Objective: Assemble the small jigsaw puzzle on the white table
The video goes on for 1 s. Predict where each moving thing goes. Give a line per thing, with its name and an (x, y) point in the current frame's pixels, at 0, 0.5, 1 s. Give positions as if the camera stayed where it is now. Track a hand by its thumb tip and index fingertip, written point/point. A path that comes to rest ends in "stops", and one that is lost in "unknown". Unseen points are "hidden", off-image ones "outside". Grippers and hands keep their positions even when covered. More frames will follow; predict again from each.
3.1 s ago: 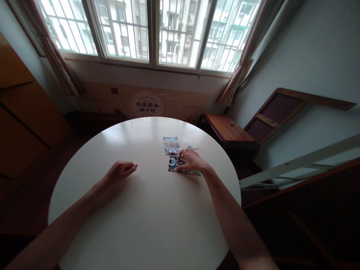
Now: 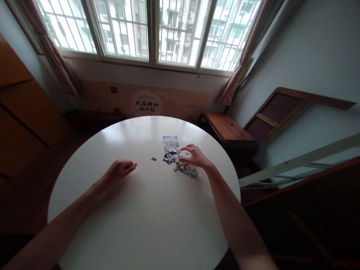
right hand: (180, 160)/(180, 151) (183, 166)/(179, 159) (186, 171)/(182, 156)

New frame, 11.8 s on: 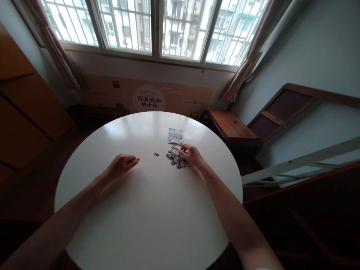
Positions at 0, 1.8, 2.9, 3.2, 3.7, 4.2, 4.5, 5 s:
pile of jigsaw puzzle pieces: (177, 157) (179, 159) (182, 160) (178, 159) (174, 156) (172, 160) (176, 159) (170, 157)
right hand: (180, 150)/(179, 147) (186, 146)/(187, 143) (192, 139)/(185, 141) (191, 139)/(185, 141) stops

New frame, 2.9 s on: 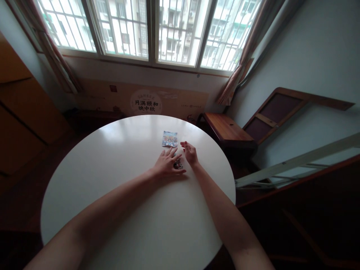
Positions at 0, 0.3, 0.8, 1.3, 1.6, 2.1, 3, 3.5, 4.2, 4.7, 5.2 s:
pile of jigsaw puzzle pieces: (177, 163) (172, 162) (168, 159) (166, 163) (170, 162) (164, 160) (163, 160) (163, 163) stops
left hand: (185, 173)/(182, 155) (181, 166)/(183, 160) (182, 169)/(186, 166) (170, 171)/(168, 154) (178, 171)/(173, 153) (183, 165)/(179, 158) (174, 167)/(177, 161) (161, 171)/(163, 154) unknown
right hand: (186, 142)/(180, 143) (185, 142)/(179, 144) (184, 143)/(179, 144) (183, 143)/(178, 145) (182, 143)/(177, 145) (183, 143)/(178, 146) (182, 143)/(177, 146) (175, 151)/(174, 150) (172, 166)/(169, 159) (166, 159)/(163, 154) (168, 158)/(163, 158)

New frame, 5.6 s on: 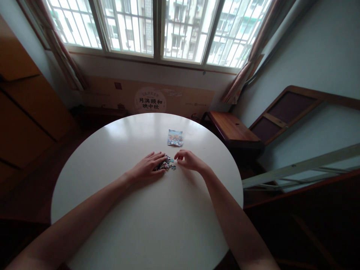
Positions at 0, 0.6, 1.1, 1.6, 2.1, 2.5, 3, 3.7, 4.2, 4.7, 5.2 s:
pile of jigsaw puzzle pieces: (166, 164) (166, 164) (160, 162) (156, 163) (158, 163) (158, 162) (159, 162) (155, 160) (149, 160) (149, 159) (144, 159)
left hand: (164, 171)/(169, 158) (164, 171)/(169, 158) (175, 172)/(177, 166) (154, 170)/(158, 159) (155, 168)/(156, 169) (156, 168)/(158, 164) (163, 170)/(165, 153) (165, 161)/(166, 153) (171, 163)/(169, 165) (170, 163)/(162, 149) (161, 157)/(164, 152)
right hand: (179, 160)/(174, 161) (176, 165)/(174, 164) (182, 154)/(180, 155) (183, 154)/(180, 154) (179, 156)/(177, 156) (179, 156)/(175, 156) stops

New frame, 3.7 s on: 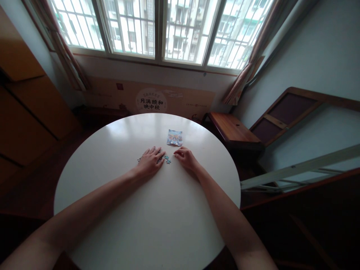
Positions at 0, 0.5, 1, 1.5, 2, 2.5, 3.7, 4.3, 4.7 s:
pile of jigsaw puzzle pieces: (155, 159) (148, 158) (149, 158) (144, 157) (123, 154) (112, 151) (117, 151) stops
small illustrated puzzle packet: (174, 138) (174, 138) (174, 138) (174, 138) (174, 138) (174, 138) (173, 136) (129, 131) (128, 132)
left hand: (164, 160)/(166, 153) (170, 162)/(168, 164) (169, 162)/(162, 148) (161, 156)/(164, 152) (140, 152)/(142, 147) (130, 147)/(130, 143) (171, 150)/(172, 143) (130, 140)/(126, 140) (132, 150)/(132, 146)

